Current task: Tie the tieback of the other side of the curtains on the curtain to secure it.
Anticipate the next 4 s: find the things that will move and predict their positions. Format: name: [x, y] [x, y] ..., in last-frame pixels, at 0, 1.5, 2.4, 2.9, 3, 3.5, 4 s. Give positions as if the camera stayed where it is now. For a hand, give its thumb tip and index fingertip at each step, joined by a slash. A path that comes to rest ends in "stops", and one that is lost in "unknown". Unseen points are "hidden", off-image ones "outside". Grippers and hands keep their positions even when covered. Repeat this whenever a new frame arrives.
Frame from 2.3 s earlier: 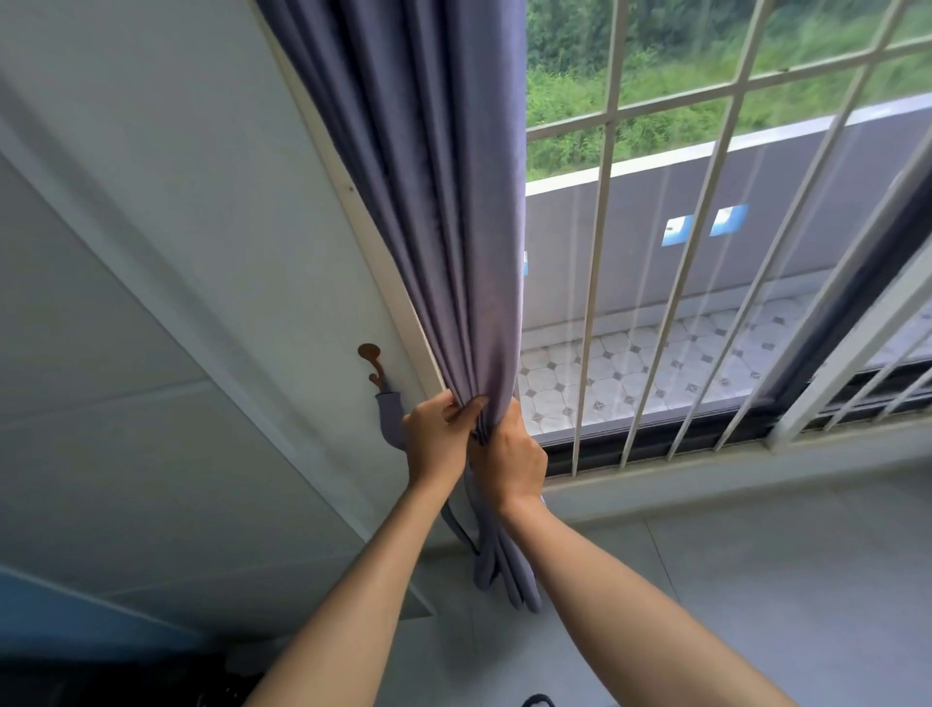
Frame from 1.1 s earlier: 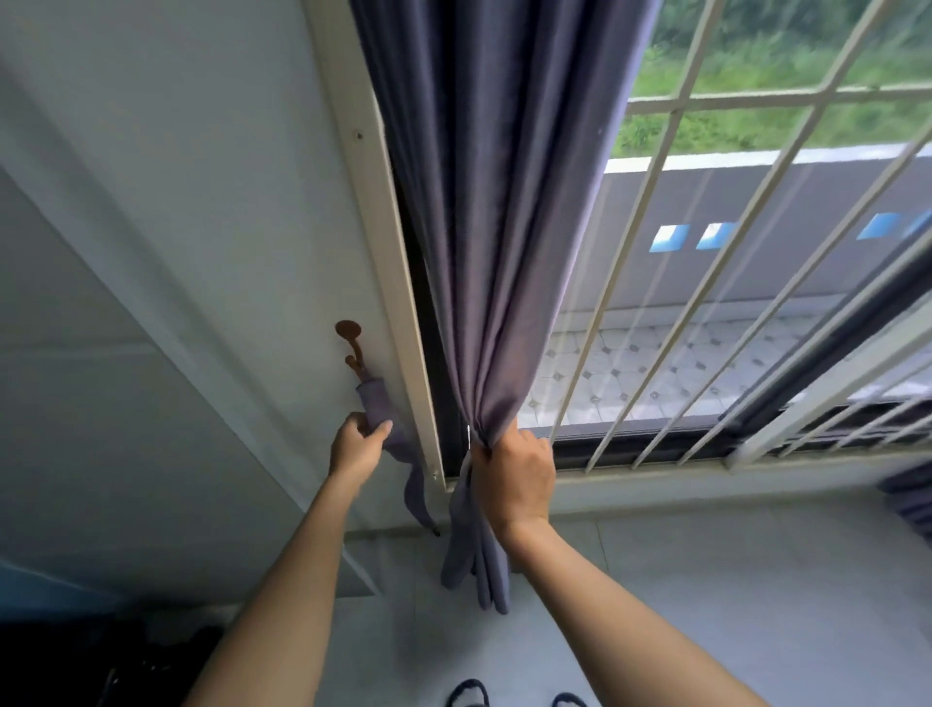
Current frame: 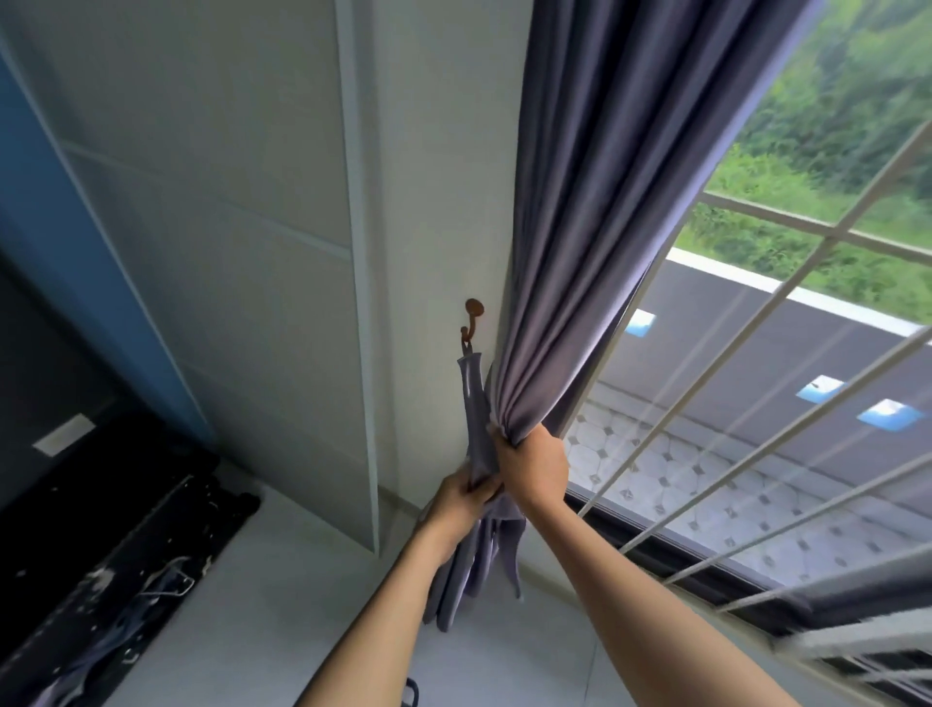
purple curtain: [590, 255] [610, 247] [612, 240] [605, 243] [606, 248] [607, 238] [600, 234]
purple fabric tieback: [479, 445] [481, 351] [512, 349] [532, 354] [534, 358] [530, 469] [543, 433]
left hand: [506, 477]/[501, 490] [517, 427]/[509, 422] [534, 417]/[523, 412] [539, 420]/[529, 427] [543, 420]/[531, 427] [541, 415]/[521, 411] [527, 426]/[505, 426]
right hand: [496, 423]/[511, 436] [514, 435]/[520, 436] [522, 453]/[530, 423] [512, 466]/[547, 424] [509, 473]/[576, 417] [533, 519]/[528, 521] [586, 435]/[589, 434]

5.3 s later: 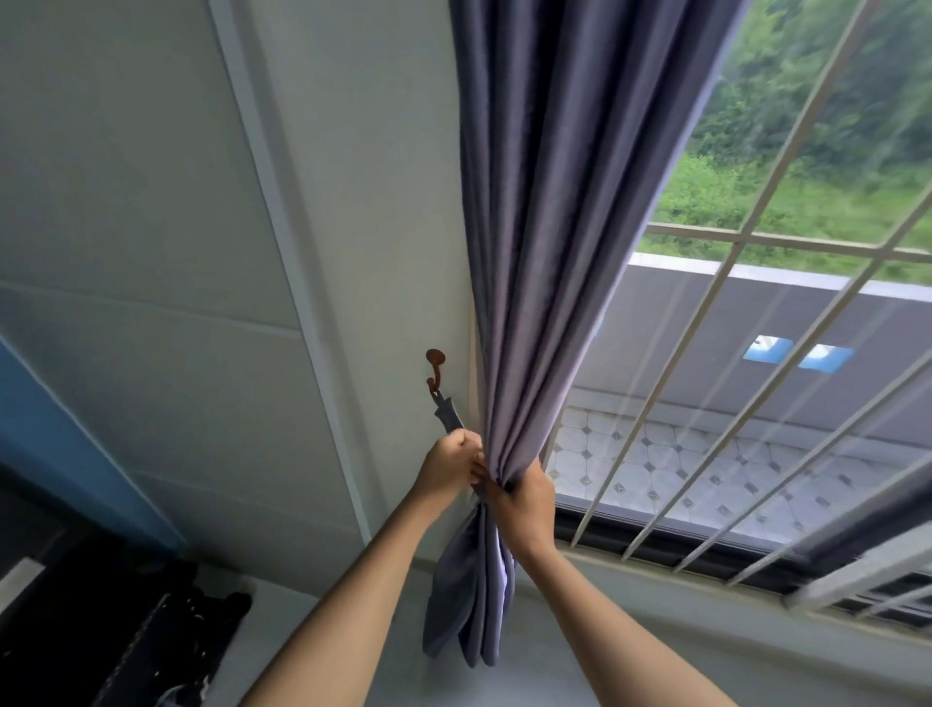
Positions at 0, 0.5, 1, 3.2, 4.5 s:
purple curtain: [550, 277] [505, 274] [460, 270] [530, 298] [542, 285]
purple fabric tieback: [453, 420] hidden hidden [475, 494] [509, 492]

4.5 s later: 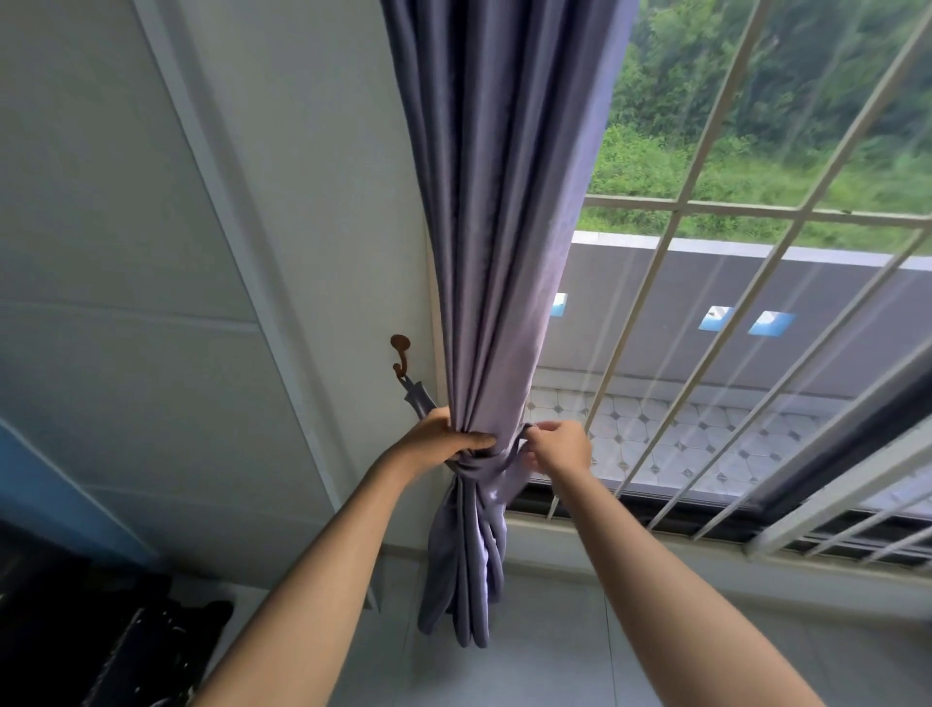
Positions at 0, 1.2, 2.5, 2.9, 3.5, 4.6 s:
purple curtain: [499, 262] [506, 267] [566, 264] [564, 276] [566, 286] [533, 309]
purple fabric tieback: [481, 466] [463, 469] [436, 438] [435, 438] [456, 428] [456, 428]
left hand: [496, 443]/[488, 425] [463, 413]/[468, 403] [396, 365]/[388, 364] [395, 370]/[395, 371] [462, 496]/[465, 470] [472, 477]/[461, 484]
right hand: [529, 435]/[520, 440] [446, 494]/[477, 441] [456, 475]/[464, 454] [459, 476]/[467, 458] [487, 505]/[482, 497] [492, 499]/[495, 506]

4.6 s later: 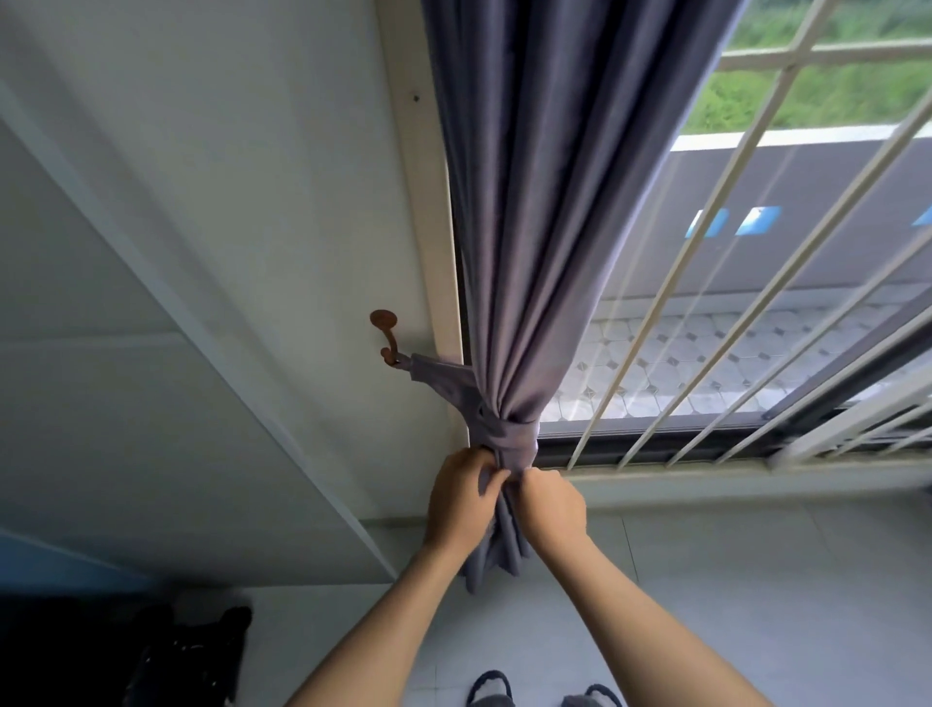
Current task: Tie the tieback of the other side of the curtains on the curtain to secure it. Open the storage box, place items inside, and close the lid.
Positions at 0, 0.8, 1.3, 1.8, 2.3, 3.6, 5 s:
purple curtain: [542, 248] [534, 243] [526, 247] [524, 246] [525, 260] hidden [540, 545]
left hand: [502, 468]/[489, 479] [494, 468]/[480, 463] [488, 461]/[474, 471] [496, 473]/[490, 478] [482, 450]/[475, 463] outside outside
right hand: [525, 485]/[529, 491] [536, 475]/[534, 473] [530, 490]/[539, 505] [532, 491]/[554, 490] [533, 505]/[529, 480] outside outside

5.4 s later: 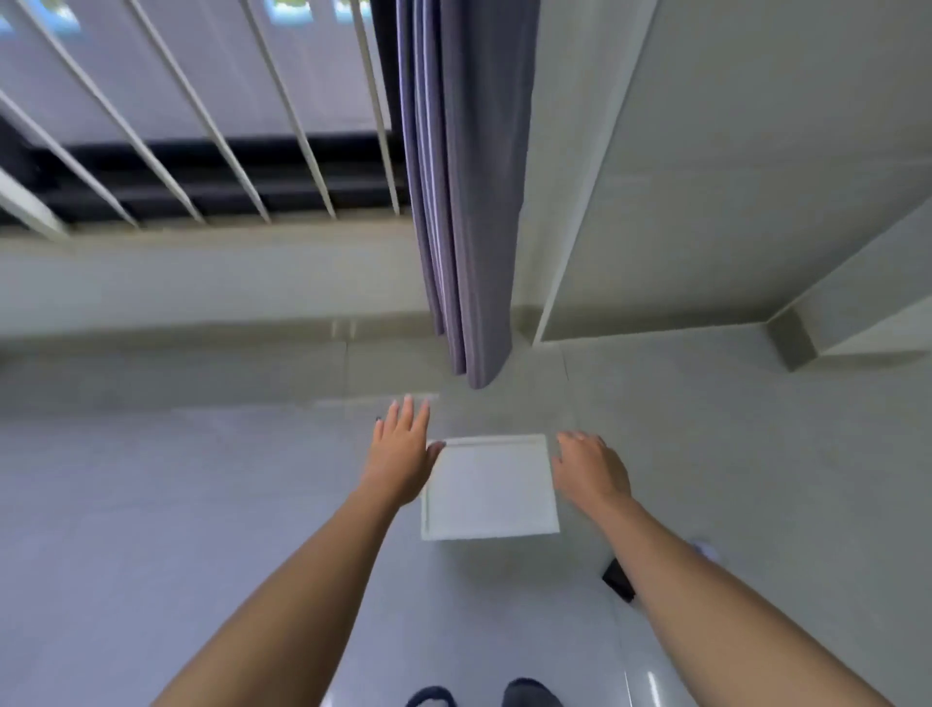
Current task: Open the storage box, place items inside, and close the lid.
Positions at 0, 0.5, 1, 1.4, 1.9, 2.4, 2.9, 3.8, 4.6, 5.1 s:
white box lid: [491, 487] [489, 486] [481, 478] [336, 489] [339, 544] stops
black rectangular case: [620, 579] [620, 579] [620, 579] [620, 579] [620, 579] [620, 579] [620, 579] [583, 505] [489, 498] [495, 492]
round pink container: hidden [658, 591] [658, 591] [658, 591] [658, 591] [658, 591] [658, 591] [614, 484] hidden hidden
left hand: [441, 437]/[422, 399] [433, 468]/[421, 449] [411, 464]/[410, 442] [267, 520]/[259, 505] [276, 569]/[265, 561] [347, 462]/[327, 443] [658, 539]/[660, 506] [587, 496]/[577, 462] [491, 507]/[483, 502] [495, 503]/[483, 493]
right hand: [568, 454]/[565, 449] [532, 465]/[550, 443] [535, 453]/[534, 438] [376, 444]/[373, 435] [370, 500]/[371, 500] [439, 447]/[436, 426] [683, 559]/[685, 543] [599, 493]/[617, 467] [515, 487]/[514, 472] [525, 475]/[520, 462]

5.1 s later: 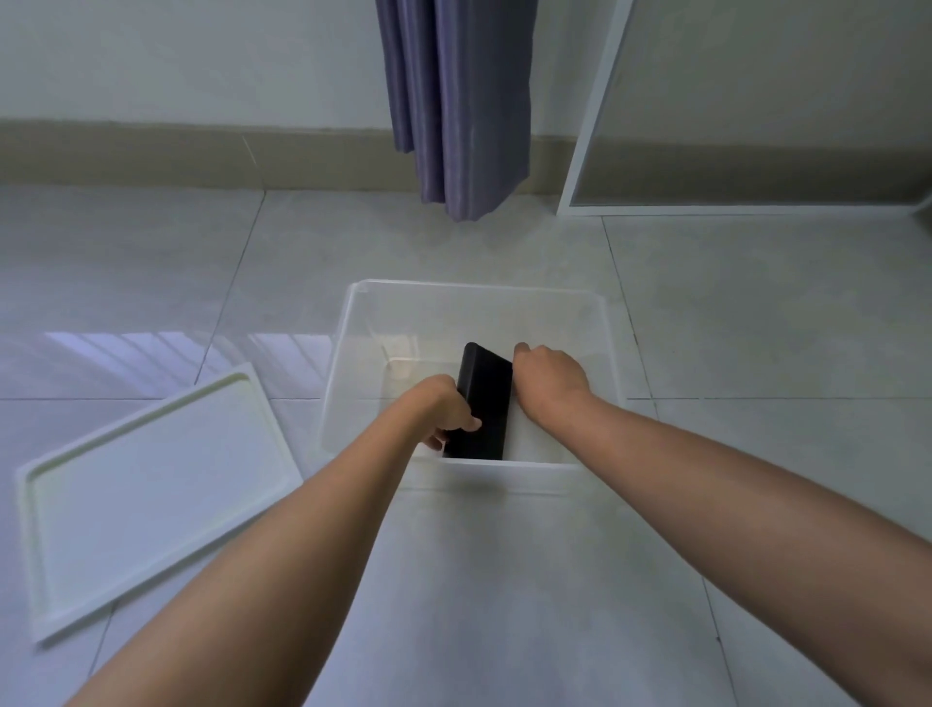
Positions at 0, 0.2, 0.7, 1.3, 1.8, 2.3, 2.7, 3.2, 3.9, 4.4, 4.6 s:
lavender handheld device with black cord: outside outside outside outside [924, 566] [865, 322] [409, 316] [411, 346] [413, 375] [408, 369] hidden
white bottle with red cap: outside outside outside outside outside [840, 423] [489, 349] [450, 401] [442, 406] [435, 410] [435, 410]
left hand: [481, 424]/[460, 413] [482, 425]/[461, 417] [497, 401]/[455, 379] [875, 530]/[894, 502] [898, 606]/[888, 574] [832, 353]/[785, 293] [419, 322]/[402, 346] [401, 410]/[413, 375] [398, 394]/[383, 373] [391, 389]/[392, 384] [404, 387]/[415, 378]
right hand: [541, 381]/[530, 361] [541, 376]/[527, 365] [550, 360]/[533, 338] outside outside [828, 465]/[864, 403] [516, 369]/[472, 306] [478, 400]/[429, 376] [429, 448]/[416, 386] [435, 456]/[453, 367] [438, 422]/[453, 367]

